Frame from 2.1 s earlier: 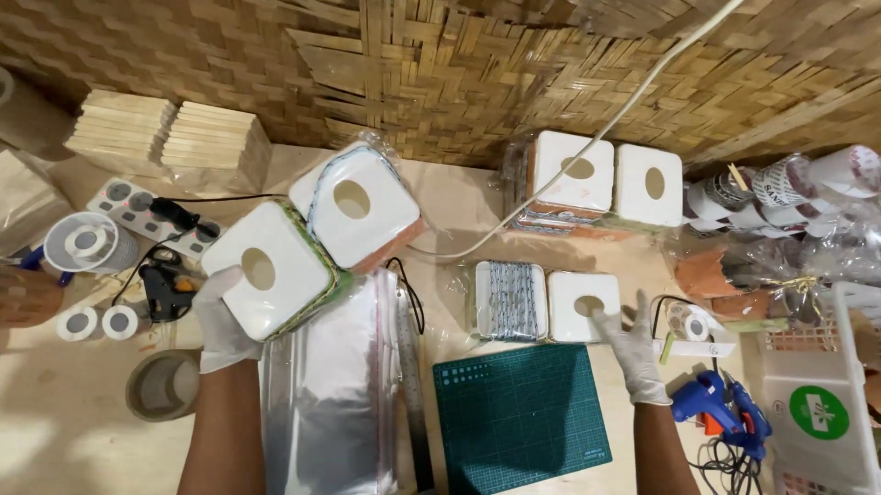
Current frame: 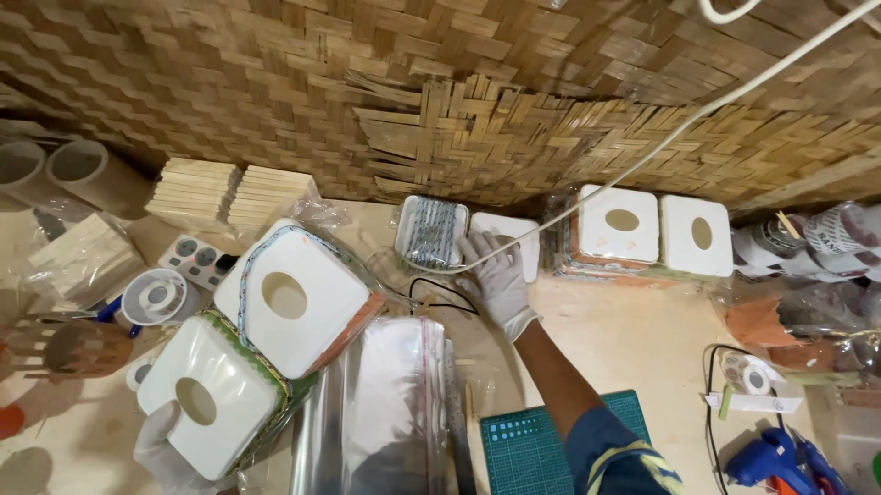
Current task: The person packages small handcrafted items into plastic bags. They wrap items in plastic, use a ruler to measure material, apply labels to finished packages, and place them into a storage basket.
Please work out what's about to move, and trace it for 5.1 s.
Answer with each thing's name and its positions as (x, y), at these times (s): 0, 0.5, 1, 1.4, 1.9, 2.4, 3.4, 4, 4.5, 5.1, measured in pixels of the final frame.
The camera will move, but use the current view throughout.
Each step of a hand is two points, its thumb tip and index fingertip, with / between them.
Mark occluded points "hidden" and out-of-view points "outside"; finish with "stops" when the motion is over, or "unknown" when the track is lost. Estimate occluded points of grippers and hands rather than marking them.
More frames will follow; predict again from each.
wrapped pair of green and orange tissue boxes: hidden hidden hidden (375, 248) (473, 216) (490, 214) (497, 209) (491, 214) (483, 204) (483, 204)
wrapped pair of tissue boxes with blue striped top: (467, 239) (474, 235) (470, 234) (483, 258) stops
right hand: (458, 284)/(460, 244) (463, 273)/(440, 242) (462, 274)/(448, 235) (498, 316)/(491, 265) (539, 297)/(541, 275) (534, 264)/(567, 227) (539, 255)/(569, 227) (514, 259)/(536, 199) (539, 287)/(553, 259) (537, 261)/(541, 260)

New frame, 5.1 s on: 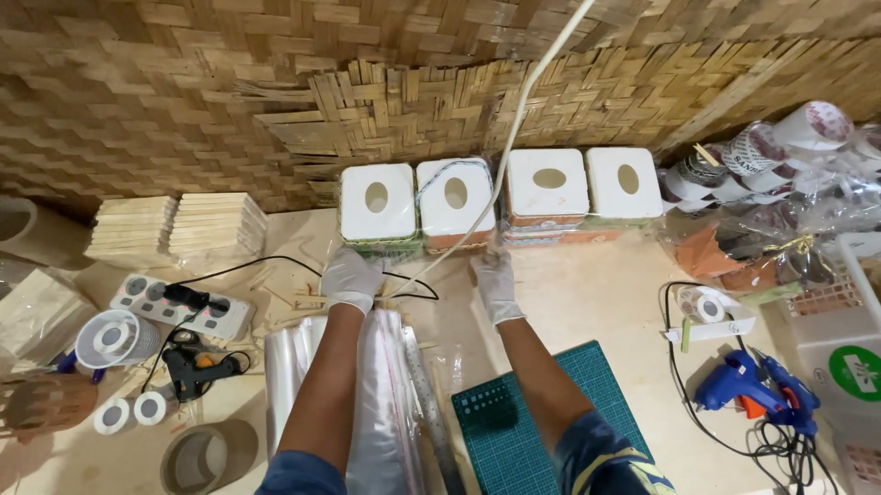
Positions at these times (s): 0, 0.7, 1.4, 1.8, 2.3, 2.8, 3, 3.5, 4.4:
white label roll with backing strip: (708, 311) (708, 311) (708, 311) (708, 311) (708, 311) (708, 311) (708, 311) (692, 338) (714, 338)
left hand: (378, 262)/(358, 266) (379, 247)/(340, 232) (379, 243)/(339, 221) (372, 248)/(331, 225) (362, 419)/(346, 409) (500, 405)/(510, 394) (547, 424)/(556, 410) (584, 415)/(594, 405) (740, 376)/(730, 367)
right hand: (490, 251)/(494, 249) (465, 234)/(476, 223) (615, 192)/(646, 170) (613, 193)/(640, 169) (648, 357)/(661, 339) (729, 431)/(731, 424) (727, 406)/(727, 401) (736, 369)/(741, 370) (750, 370)/(756, 370)

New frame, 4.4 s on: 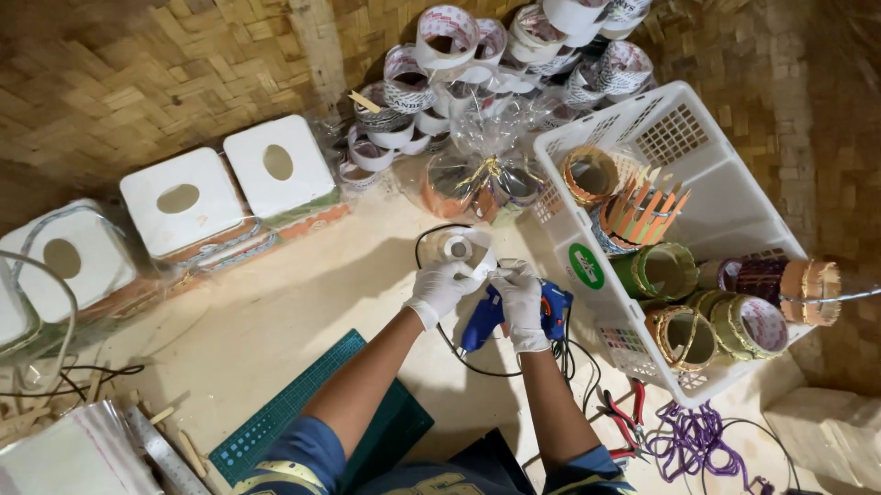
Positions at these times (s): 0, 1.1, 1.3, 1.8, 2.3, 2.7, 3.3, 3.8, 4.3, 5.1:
white label roll with backing strip: (463, 252) (459, 254) (460, 254) (441, 244) stops
small round white sticker: hidden hidden (507, 270) (431, 302) (292, 365) (133, 419) outside outside outside outside
left hand: (477, 285)/(472, 277) (478, 282)/(474, 284) (461, 281)/(452, 272) (417, 324)/(413, 322) (243, 435)/(246, 452) outside outside outside outside outside
right hand: (489, 272)/(496, 269) (494, 282)/(498, 285) (507, 274)/(510, 274) (441, 304)/(447, 307) (302, 366)/(307, 371) (146, 415)/(154, 418) outside outside outside outside

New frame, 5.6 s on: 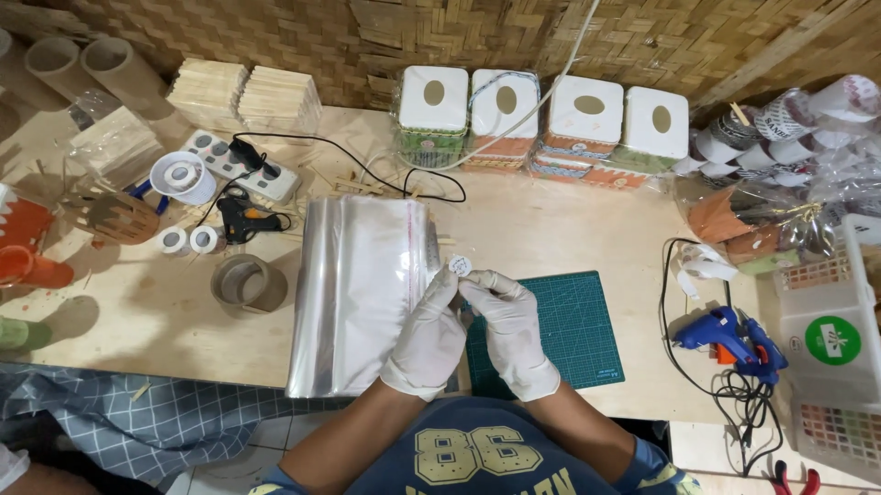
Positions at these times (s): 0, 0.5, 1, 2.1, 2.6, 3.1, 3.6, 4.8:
small round white sticker: (460, 265) (471, 267) (491, 289) (499, 296) (480, 268) (472, 268) (474, 265) hidden
left hand: (453, 267)/(457, 263) (452, 285)/(449, 286) (474, 281)/(466, 269) (490, 294)/(486, 299) (470, 267)/(468, 264) (463, 270)/(459, 266) (466, 260)/(462, 259) (435, 238)/(431, 235)
right hand: (458, 286)/(458, 282) (476, 276)/(474, 275) (502, 291)/(504, 294) (557, 245)/(548, 248) (496, 282)/(535, 272) (480, 272)/(513, 265) (486, 272)/(520, 265) (496, 262)/(514, 274)

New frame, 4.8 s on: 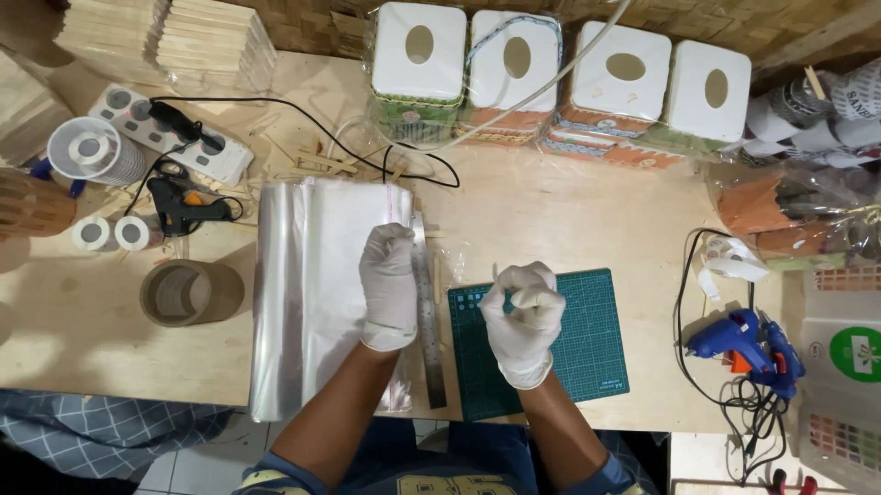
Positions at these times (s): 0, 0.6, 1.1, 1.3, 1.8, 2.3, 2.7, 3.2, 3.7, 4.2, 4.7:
left hand: (419, 236)/(415, 233) (428, 260)/(423, 255) (426, 264)/(423, 259) (427, 265)/(424, 259) (428, 269)/(424, 261) (431, 268)/(426, 262) (434, 269)/(427, 261) (434, 270)/(425, 262) (432, 266)/(422, 256) (431, 265)/(422, 256) (440, 285)/(439, 279)
right hand: (491, 276)/(513, 300) (488, 165)/(511, 166) (487, 160)/(509, 165) (483, 164)/(504, 164) (489, 162)/(508, 166) (493, 159)/(508, 165) (493, 155)/(508, 162) (491, 156)/(513, 164) (496, 183)/(497, 177) (483, 167)/(472, 165) (589, 295)/(588, 290)

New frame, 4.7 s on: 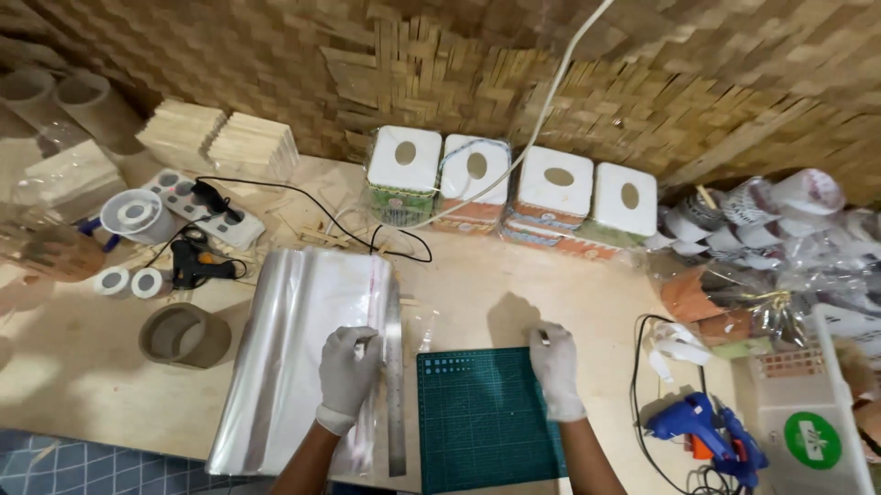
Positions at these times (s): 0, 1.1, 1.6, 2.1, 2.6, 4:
cellophane gift bag of stick holders: (725, 300) (725, 300) (725, 300) (718, 231) (740, 257) (601, 288)
left hand: (378, 341)/(377, 335) (488, 387)/(486, 341) (479, 391)/(467, 346) (469, 385)/(450, 347) (563, 327)/(563, 296) (546, 314)/(527, 276)
right hand: (530, 330)/(530, 326) (660, 398)/(666, 407) (741, 293)/(772, 278) (734, 224)/(755, 230) (789, 243)/(795, 222) (622, 251)/(631, 248)

